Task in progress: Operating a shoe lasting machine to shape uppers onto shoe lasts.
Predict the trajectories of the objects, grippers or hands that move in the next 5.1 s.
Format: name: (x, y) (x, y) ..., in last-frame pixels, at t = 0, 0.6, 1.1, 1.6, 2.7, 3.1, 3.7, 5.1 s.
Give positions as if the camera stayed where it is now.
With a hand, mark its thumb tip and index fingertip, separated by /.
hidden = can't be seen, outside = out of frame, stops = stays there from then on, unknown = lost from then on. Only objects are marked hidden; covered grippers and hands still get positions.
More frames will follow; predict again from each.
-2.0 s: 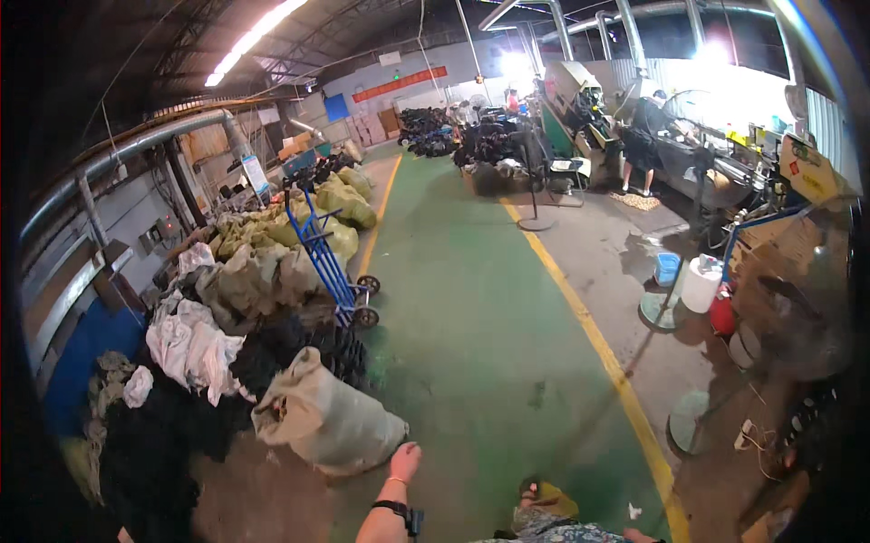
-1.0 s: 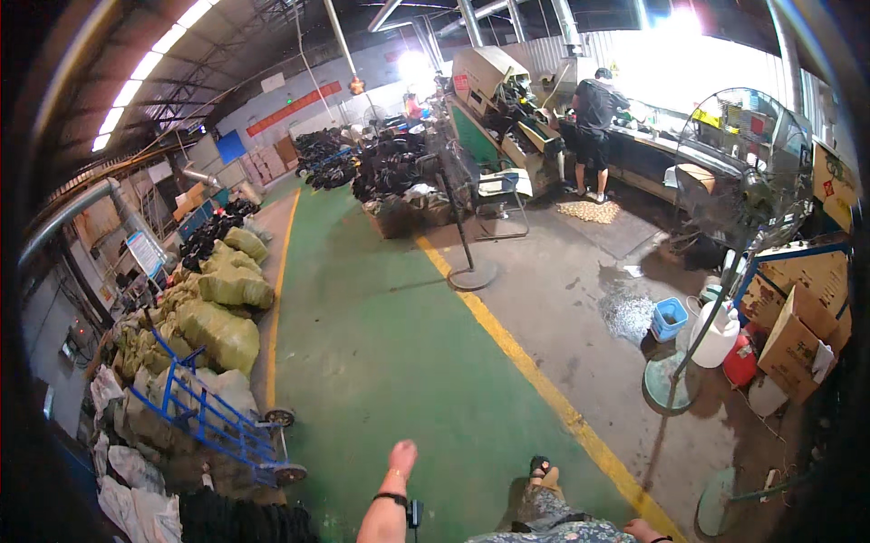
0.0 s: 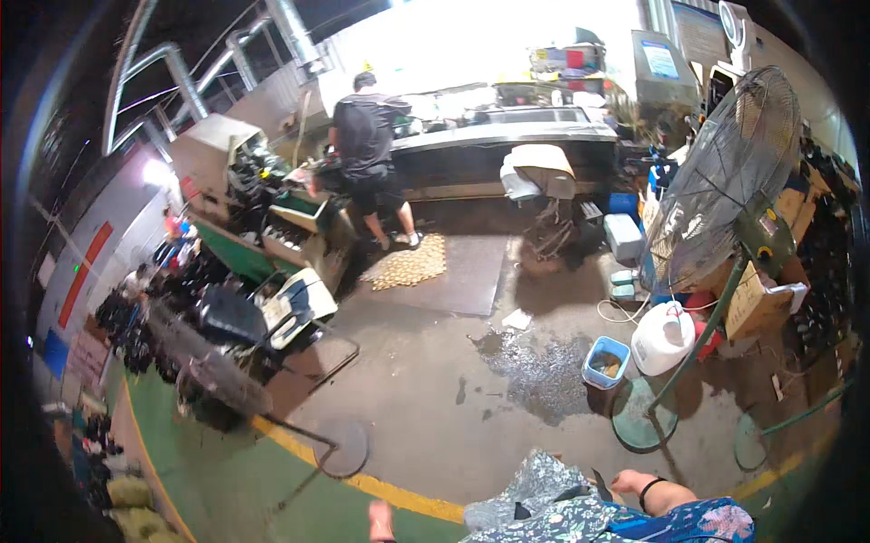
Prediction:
left hand: (391, 498)/(388, 501) (454, 377)/(456, 371) (475, 234)/(471, 233) (547, 179)/(544, 171) (553, 150)/(562, 147) (553, 152)/(561, 153) (547, 154)/(555, 154) (618, 137)/(620, 129)
right hand: (610, 488)/(611, 484) (553, 322)/(554, 322) (580, 292)/(579, 295) (630, 185)/(637, 196) (649, 187)/(644, 189) (636, 252)/(631, 262) (642, 230)/(644, 237) (653, 211)/(661, 219)

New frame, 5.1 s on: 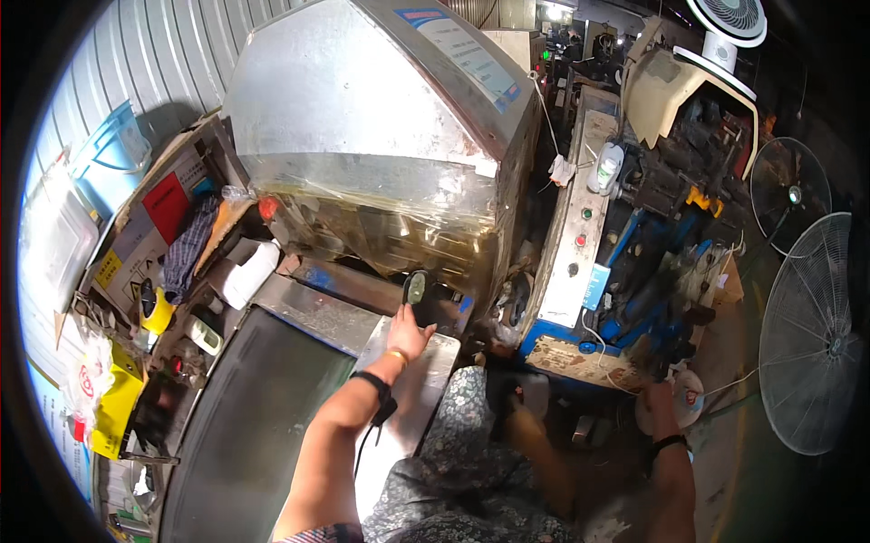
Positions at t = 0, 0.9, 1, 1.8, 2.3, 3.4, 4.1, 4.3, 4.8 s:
left hand: (427, 329)/(404, 304) (412, 361)/(402, 339) (409, 397)/(401, 373) (394, 418)/(383, 401) stops
right hand: (644, 384)/(653, 376) (648, 389)/(652, 391) (653, 390)/(657, 390) (636, 384)/(639, 387) stops

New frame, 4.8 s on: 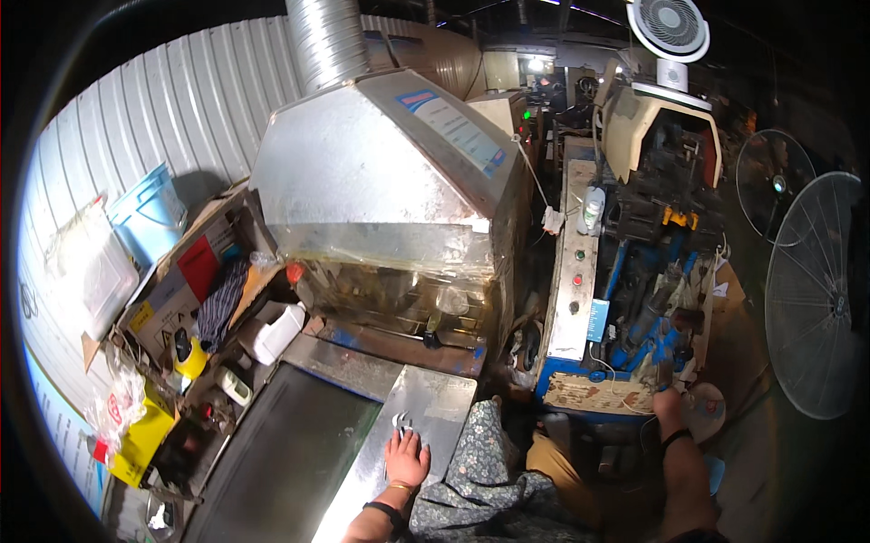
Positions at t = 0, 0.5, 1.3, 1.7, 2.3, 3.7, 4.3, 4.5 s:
black shoe on last with white insole: hidden outside outside (458, 468) (487, 493) (483, 479) (473, 474) (473, 487)
left hand: (425, 451)/(416, 437) (331, 540)/(318, 527) outside (444, 542)/(475, 532) (508, 459)/(489, 428) (463, 434)/(482, 432) (458, 482)/(447, 485) (443, 444)/(467, 451)
right hand: (656, 393)/(659, 398) (565, 423)/(569, 417) (620, 455)/(622, 451) (470, 414)/(469, 403) (496, 444)/(492, 429) (490, 478)/(507, 455) (477, 478)/(503, 450) (478, 496)/(497, 463)

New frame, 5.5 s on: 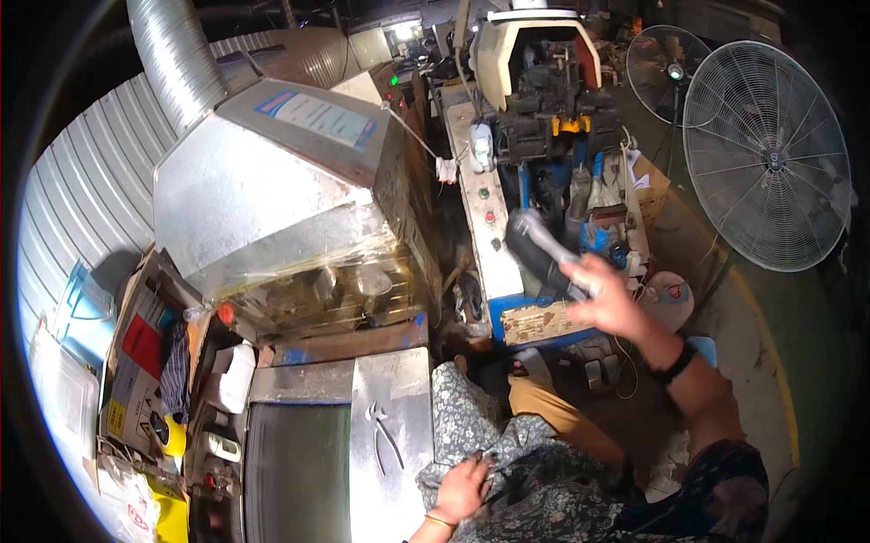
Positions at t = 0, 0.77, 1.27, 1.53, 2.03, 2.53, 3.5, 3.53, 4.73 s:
black shoe on last with white insole: (546, 254) (594, 163) (606, 137) (598, 140) (583, 145) (583, 145) (581, 134) (581, 133) (517, 287)
left hand: (490, 477)/(488, 460) (493, 465)/(489, 452) (463, 483)/(461, 473) outside (445, 481)/(443, 469) (506, 457)/(508, 451) (500, 446)/(494, 444) (500, 446)/(494, 444) (481, 393)/(475, 377)
right hand: (573, 312)/(567, 265) (593, 208)/(592, 172) (585, 174)/(583, 151) unknown

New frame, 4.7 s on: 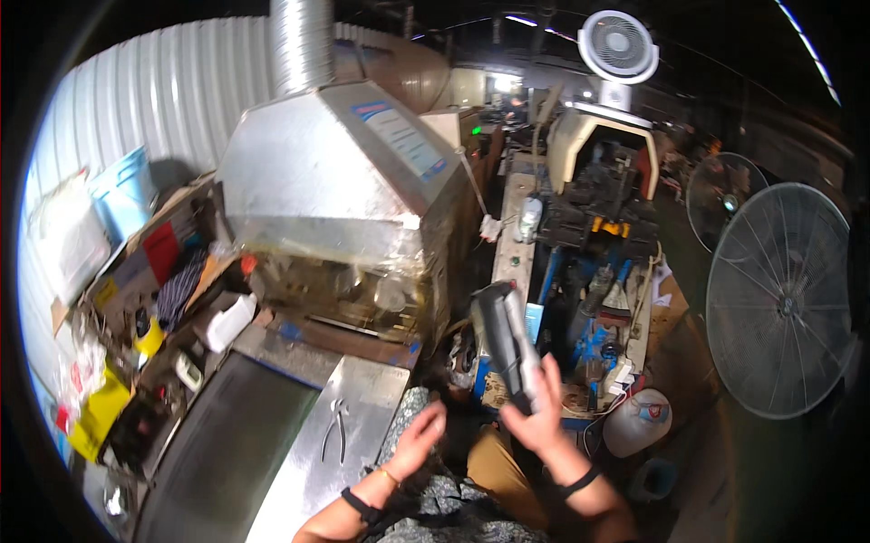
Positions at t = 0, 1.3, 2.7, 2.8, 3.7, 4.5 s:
black shoe on last with white insole: (510, 346) (341, 331) stops
black shoe on last with white insole: hidden outside (395, 466) (400, 468) (404, 478) (391, 471)
left hand: (443, 425)/(443, 410) (340, 474)/(325, 457) (372, 413)/(375, 408) (387, 414)/(396, 417) (425, 442)/(410, 425) (386, 433)/(396, 435)
right hand: (507, 407)/(533, 367) (372, 500)/(369, 496) (400, 430)/(396, 418) (401, 439)/(397, 426) (445, 446)/(445, 451) (435, 445)/(435, 444)

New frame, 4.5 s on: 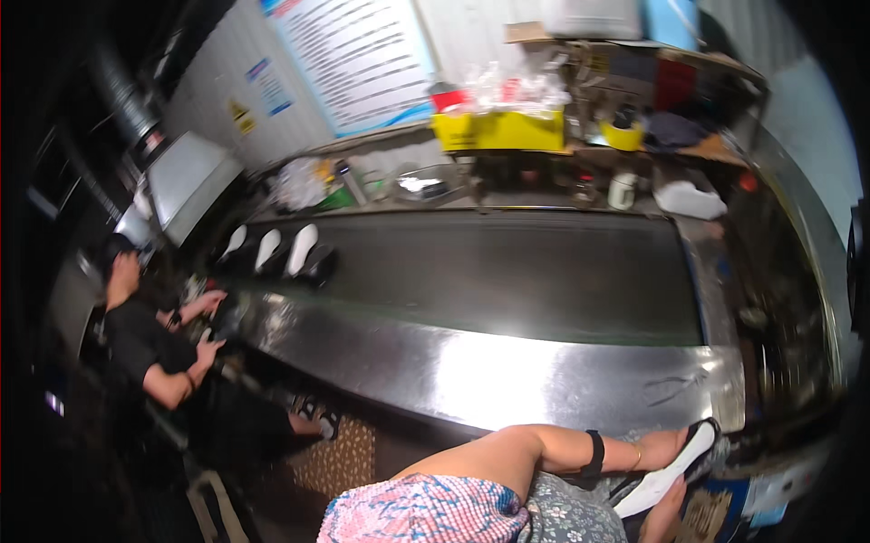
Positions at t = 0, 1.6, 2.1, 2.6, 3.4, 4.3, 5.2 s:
left hand: (686, 431)/(681, 436) (618, 495)/(628, 490) (640, 493)/(647, 485) (629, 500)/(639, 492) (623, 484)/(633, 479) stops

